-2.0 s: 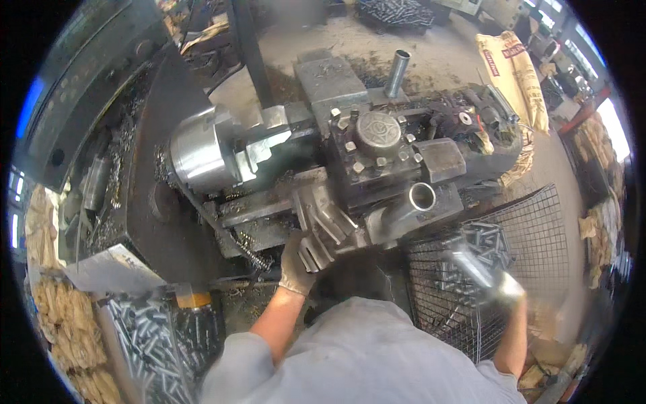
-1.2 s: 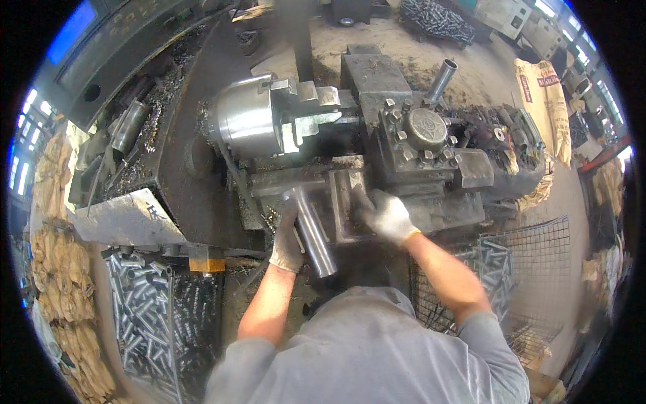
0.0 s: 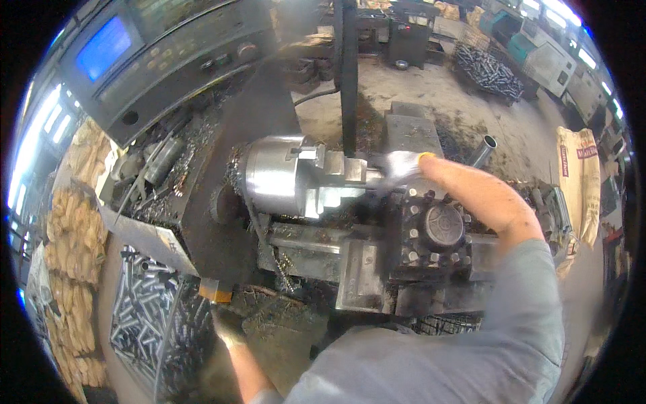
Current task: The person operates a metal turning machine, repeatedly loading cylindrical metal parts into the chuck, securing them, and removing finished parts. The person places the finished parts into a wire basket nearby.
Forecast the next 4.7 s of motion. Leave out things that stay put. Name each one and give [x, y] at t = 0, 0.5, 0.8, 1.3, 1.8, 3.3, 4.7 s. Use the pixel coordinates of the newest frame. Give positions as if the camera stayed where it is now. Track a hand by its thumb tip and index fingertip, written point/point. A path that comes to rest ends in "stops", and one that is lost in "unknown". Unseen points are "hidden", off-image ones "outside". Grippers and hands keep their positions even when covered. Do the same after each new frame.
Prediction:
left hand: [210, 309]/[220, 304] [211, 299]/[217, 294] [209, 264]/[194, 251] [240, 96]/[215, 77] [268, 369]/[261, 369] outside outside
right hand: [382, 194]/[385, 181] [388, 167]/[389, 142] [370, 314]/[365, 293] [366, 322]/[363, 304] [356, 319]/[347, 310] unknown

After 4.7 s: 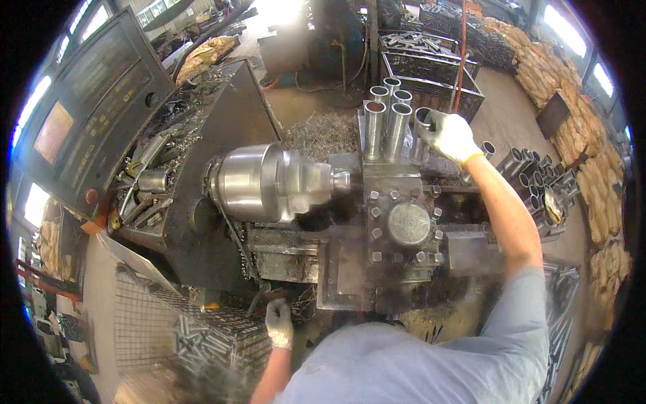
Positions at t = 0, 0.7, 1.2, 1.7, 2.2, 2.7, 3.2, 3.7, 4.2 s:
steel tube: [340, 181] [340, 181] [340, 180] [436, 108] [319, 309] [342, 316] [404, 299] stops
steel tube: [422, 134] [321, 248] [341, 264] [346, 262] [346, 262] [346, 262] [342, 253] [281, 293] [291, 259]
split metal sleeve half: hidden hidden hidden [440, 132] [321, 307] [314, 310] [337, 257] [276, 296] [325, 266]
split metal sleeve half: hidden hidden hidden [456, 125] [327, 309] [329, 307] [329, 307] [319, 293] [306, 256]
left hand: [282, 305]/[282, 300] [347, 265]/[330, 242] [356, 282]/[337, 252] [278, 198]/[252, 164] [326, 292]/[329, 283] [304, 290]/[317, 289] [355, 260]/[338, 235] [249, 268]/[285, 263] [348, 233]/[345, 215]
right hand: [421, 128]/[424, 119] [346, 187]/[354, 169] [358, 200]/[367, 187] [431, 147]/[445, 110] [321, 319]/[326, 307] [349, 333]/[350, 314] [389, 328]/[395, 310] [328, 292]/[336, 283] [337, 272]/[320, 211]

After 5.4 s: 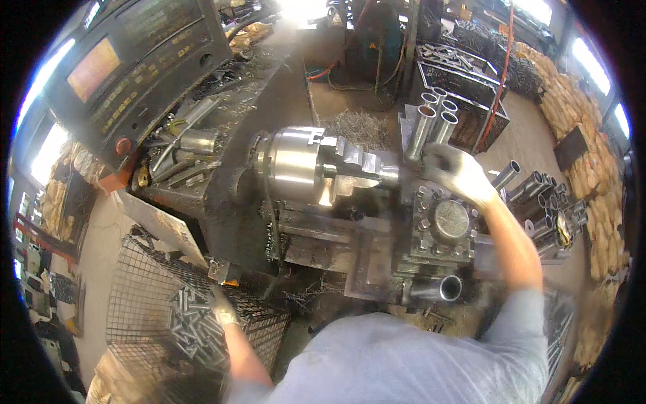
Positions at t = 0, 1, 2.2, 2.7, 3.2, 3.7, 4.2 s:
steel tube: [435, 289] [435, 289] outside hidden hidden hidden hidden
left hand: [213, 284]/[217, 285] [332, 336]/[326, 329] outside outside outside unknown
right hand: [431, 172]/[431, 151] [452, 307]/[459, 288] outside outside unknown

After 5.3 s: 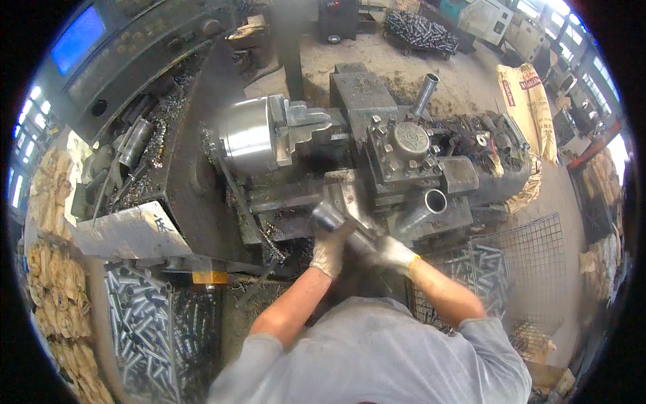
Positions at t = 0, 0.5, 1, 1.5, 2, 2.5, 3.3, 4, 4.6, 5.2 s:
steel tube: [346, 228] [492, 277] hidden hidden hidden hidden hidden hidden hidden hidden
steel tube: [421, 211] [421, 211] [335, 253] [346, 215] [346, 89] [335, 125] [338, 123] [338, 123] hidden hidden
split metal sleeve half: [341, 231] [328, 254] [326, 260] [337, 210] [358, 96] hidden hidden hidden hidden hidden
split metal sleeve half: [351, 223] [355, 225] [353, 222] [353, 206] [355, 84] hidden hidden hidden hidden hidden
left hand: [348, 219]/[341, 213] [313, 229]/[334, 228] [319, 227]/[340, 231] [322, 205]/[340, 194] [325, 185]/[313, 172] [220, 297]/[225, 293] [198, 287]/[182, 289] [264, 136]/[252, 117] outside outside
right hand: [356, 264]/[363, 234] [494, 299]/[504, 287] [362, 247]/[352, 217] [338, 230]/[344, 221] [376, 100]/[361, 77] [348, 142]/[339, 126] [409, 129]/[403, 111] [382, 265]/[373, 252] [303, 382]/[295, 378] outside

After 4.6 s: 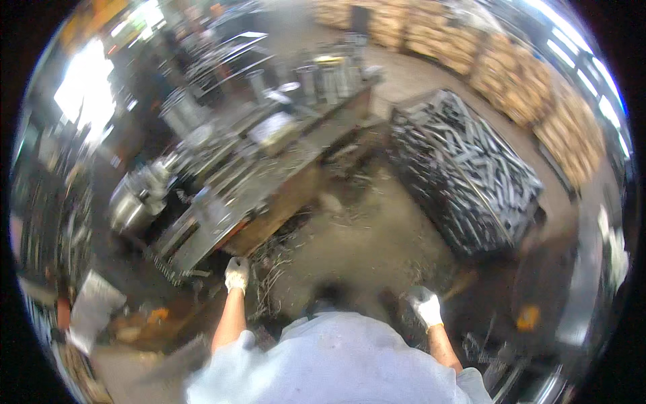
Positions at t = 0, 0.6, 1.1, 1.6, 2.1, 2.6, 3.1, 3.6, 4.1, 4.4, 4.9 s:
steel tube: hidden [174, 160] [174, 160] [174, 160] [173, 161] [180, 157] [184, 87] [213, 222] [243, 176] stops
split metal sleeve half: hidden hidden hidden hidden hidden hidden [205, 97] [234, 232] [219, 245] [215, 239] [196, 250]
split metal sleeve half: hidden hidden hidden hidden hidden hidden [228, 95] [257, 229] [245, 230] stops
left hand: [244, 260]/[242, 261] [169, 333]/[170, 339] [180, 345]/[185, 340] [260, 300]/[260, 304] [255, 305]/[259, 309] [275, 318]/[268, 321] [185, 277]/[184, 274] [221, 218]/[226, 220] [198, 237]/[213, 224] [186, 238]/[207, 222] [178, 248]/[189, 240]
right hand: [408, 299]/[412, 292] [322, 207]/[320, 200] [270, 118]/[264, 114] [239, 147]/[238, 148] [189, 172]/[190, 165] [207, 159]/[206, 150] [204, 105]/[202, 79] [245, 241]/[251, 225] [251, 192]/[254, 184] [272, 158]/[269, 151] [186, 110]/[191, 102]

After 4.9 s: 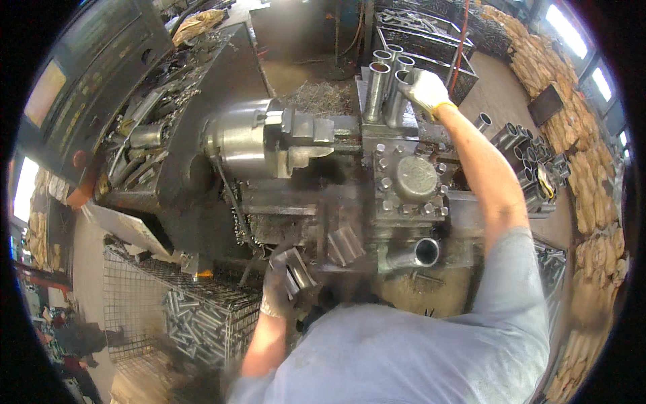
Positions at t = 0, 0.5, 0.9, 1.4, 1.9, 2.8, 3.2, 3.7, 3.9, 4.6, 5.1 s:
steel tube: [398, 98] [283, 235] [325, 247] [390, 172] [365, 131] [362, 134] stops
split metal sleeve half: [295, 272] [270, 231] [318, 254] hidden hidden hidden hidden hidden hidden hidden hidden
split metal sleeve half: [345, 245] [345, 245] [360, 230] hidden hidden hidden hidden hidden hidden hidden hidden
left hand: [277, 261]/[291, 242] [290, 220]/[274, 196] [301, 229]/[316, 220] [340, 222]/[330, 204] [277, 279]/[274, 279] [224, 280]/[232, 281] [202, 278]/[216, 276] [201, 276]/[218, 275] [199, 277]/[216, 275] [200, 276]/[211, 281] [198, 275]/[207, 281]
right hand: [398, 83]/[407, 78] [322, 237]/[317, 209] [352, 240]/[351, 232] [391, 208]/[378, 156] [385, 140]/[376, 126] [364, 141]/[357, 130] [366, 142]/[359, 133] stops

